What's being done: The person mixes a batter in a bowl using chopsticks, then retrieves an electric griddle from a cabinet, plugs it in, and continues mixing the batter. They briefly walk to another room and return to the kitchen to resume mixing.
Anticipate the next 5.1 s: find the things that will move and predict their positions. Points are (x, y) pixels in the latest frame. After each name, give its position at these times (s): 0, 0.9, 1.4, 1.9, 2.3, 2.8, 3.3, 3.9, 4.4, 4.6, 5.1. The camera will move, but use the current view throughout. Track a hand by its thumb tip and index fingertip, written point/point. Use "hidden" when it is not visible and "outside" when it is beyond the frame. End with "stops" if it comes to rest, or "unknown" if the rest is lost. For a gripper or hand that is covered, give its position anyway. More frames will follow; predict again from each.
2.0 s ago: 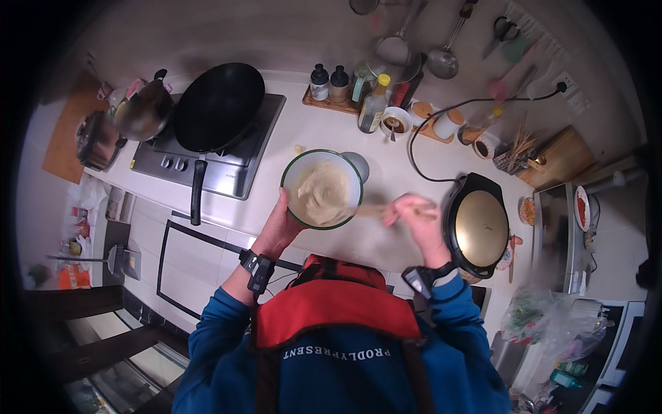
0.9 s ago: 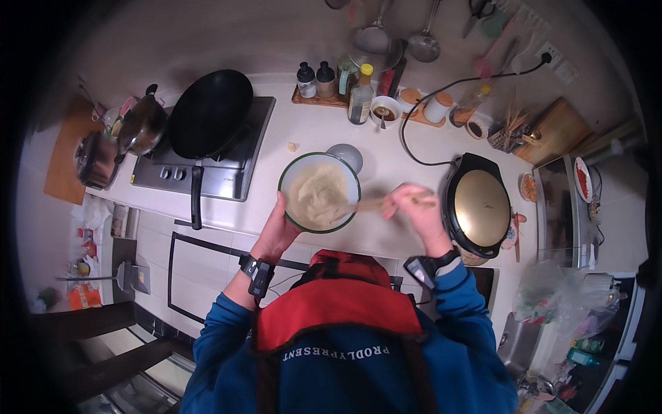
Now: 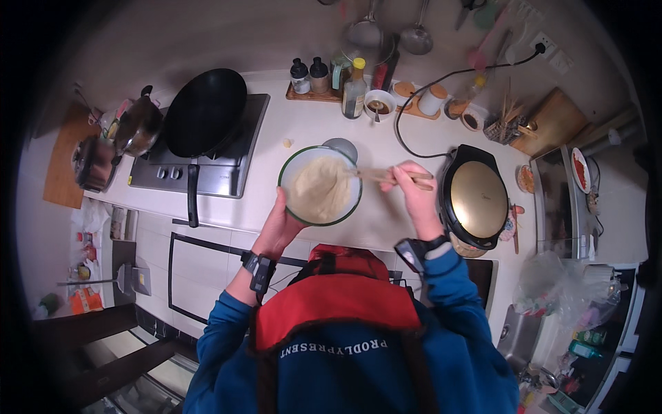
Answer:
white green-rimmed batter bowl: (320, 186) (317, 178) (315, 178) (308, 177) (317, 179) (316, 183) (310, 184) (310, 183) (306, 187) (317, 188) (316, 190)
pair of wooden chopsticks: (387, 177) (363, 176) (381, 165) (378, 183) (361, 173) (378, 169) (379, 184) (377, 175) (360, 200) (354, 192) (374, 173)
right hand: (381, 186)/(377, 192) (382, 176)/(376, 182) (383, 173)/(379, 181) (384, 173)/(378, 184) (375, 179)/(372, 188) (382, 178)/(377, 186) (392, 171)/(385, 178) (379, 172)/(375, 180) (370, 185)/(369, 191) (371, 185)/(370, 194) (380, 177)/(374, 186)

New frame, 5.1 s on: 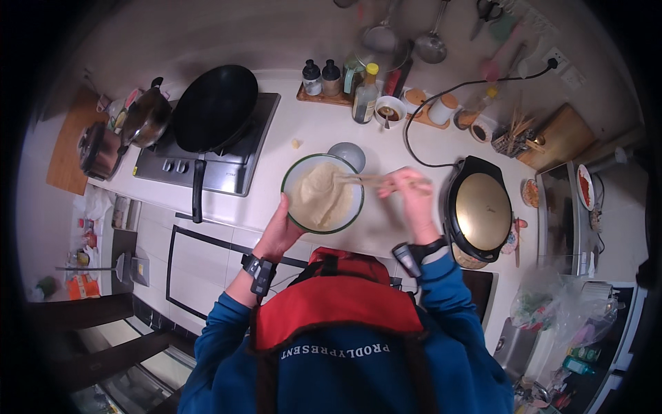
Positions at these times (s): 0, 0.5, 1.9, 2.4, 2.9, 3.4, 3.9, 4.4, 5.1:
white green-rimmed batter bowl: (323, 194) (320, 193) (320, 183) (326, 194) (357, 212) (366, 208) (366, 208) (366, 208) hidden
pair of wooden chopsticks: (382, 181) (361, 198) (375, 188) (367, 199) (393, 216) (394, 216) (396, 213) (396, 213) hidden
left hand: (279, 191)/(308, 187) (285, 193)/(309, 187) (290, 185)/(310, 180) (297, 194)/(318, 191) (336, 215)/(349, 216) (353, 223)/(360, 222) (323, 241)/(331, 247) (224, 333)/(222, 334) (161, 365)/(165, 369)
right hand: (388, 185)/(381, 193) (391, 188)/(384, 192) (390, 191)/(383, 192) (392, 197)/(385, 200) (410, 210)/(403, 212) (415, 215)/(407, 216) (382, 246)/(377, 246) (234, 296)/(236, 303) (148, 304)/(145, 302)

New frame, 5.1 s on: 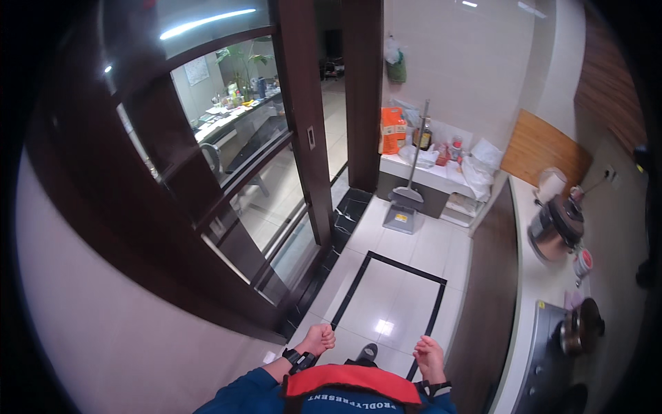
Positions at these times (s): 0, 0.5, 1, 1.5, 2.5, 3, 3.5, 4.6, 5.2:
left hand: (329, 330)/(323, 335) (336, 226)/(334, 232) (366, 130)/(359, 131) (358, 97)/(356, 95) (345, 52)/(349, 51) (354, 39)/(357, 38) (359, 56)/(363, 57) (440, 157)/(437, 155) (486, 203)/(483, 201)
right hand: (422, 346)/(423, 338) (395, 219)/(395, 216) (385, 153)/(383, 155) (375, 105)/(376, 108) (351, 58)/(352, 60) (352, 60)/(352, 61) (350, 59)/(350, 59) (432, 140)/(431, 141) (444, 192)/(445, 189)

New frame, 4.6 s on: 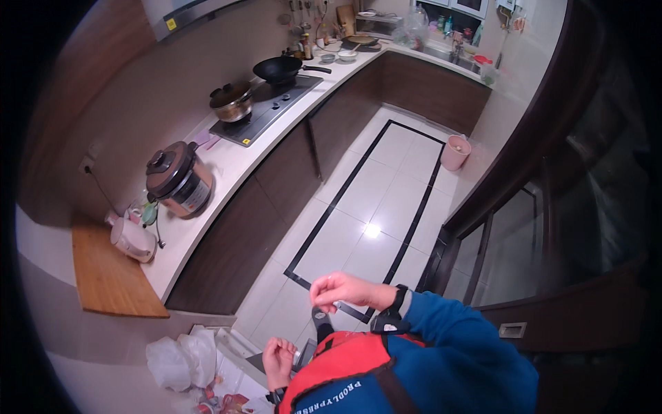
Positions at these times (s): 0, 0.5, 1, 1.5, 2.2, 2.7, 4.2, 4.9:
left hand: (277, 342)/(280, 347) (252, 231)/(254, 234) (305, 148)/(309, 148) (316, 118)/(320, 121) (303, 115)/(312, 118) (307, 119)/(314, 119) (330, 53)/(325, 56) (340, 54)/(330, 53)
right hand: (317, 301)/(316, 305) (340, 199)/(334, 207) (376, 129)/(372, 133) (372, 89)/(371, 93) (358, 63)/(358, 65) (360, 50)/(360, 52) (356, 44)/(356, 47) (352, 45)/(350, 46)

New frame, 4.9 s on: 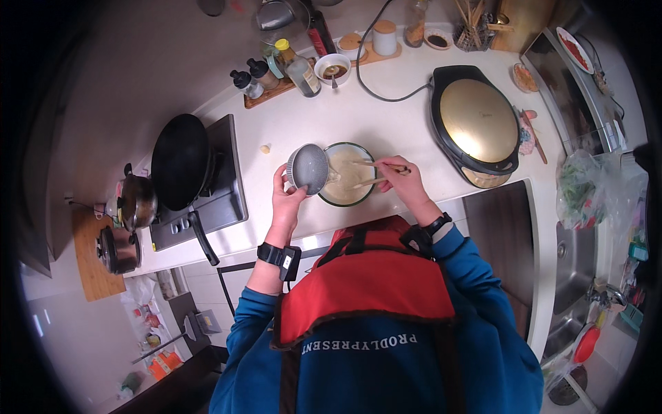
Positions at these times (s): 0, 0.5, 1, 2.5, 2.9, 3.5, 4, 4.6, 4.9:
white green-rimmed batter bowl: (345, 174) (345, 174) (345, 174) (346, 166) (348, 167) (343, 163) stops
pair of wooden chopsticks: (379, 173) (376, 174) (382, 161) (391, 174) (399, 140) (379, 141) (389, 168) (403, 149) (376, 154)
small grey bowl: (307, 170) (308, 161) (285, 162) (276, 160) stops
left hand: (305, 188)/(287, 165) (306, 180)/(288, 160) (283, 176)/(287, 173) (326, 177)/(342, 173) (326, 179)/(344, 177) (314, 175)/(336, 170) (307, 171)/(332, 164) stops
right hand: (380, 165)/(377, 163) (376, 165)/(373, 164) (386, 158)/(384, 156) (408, 157)/(398, 164) (404, 128)/(401, 134) (404, 129)/(395, 135) (407, 149)/(398, 156) (412, 131)/(408, 139) (406, 134)/(395, 143)

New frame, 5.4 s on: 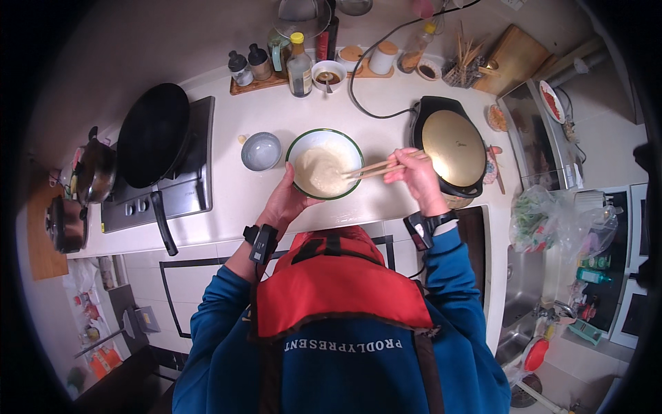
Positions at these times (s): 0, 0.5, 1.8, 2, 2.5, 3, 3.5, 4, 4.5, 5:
pair of wooden chopsticks: (383, 167) (383, 144) (371, 150) (384, 144) (375, 154) (372, 176) (387, 176) (386, 151) (371, 164) (374, 179)
right hand: (398, 150)/(391, 158) (397, 132)/(389, 138) (394, 135)/(383, 141) (399, 131)/(391, 136) (404, 144)/(392, 149) (396, 161)/(384, 167) (403, 159)/(393, 166) (401, 141)/(394, 144) (407, 155)/(394, 159) (371, 166)/(369, 172)

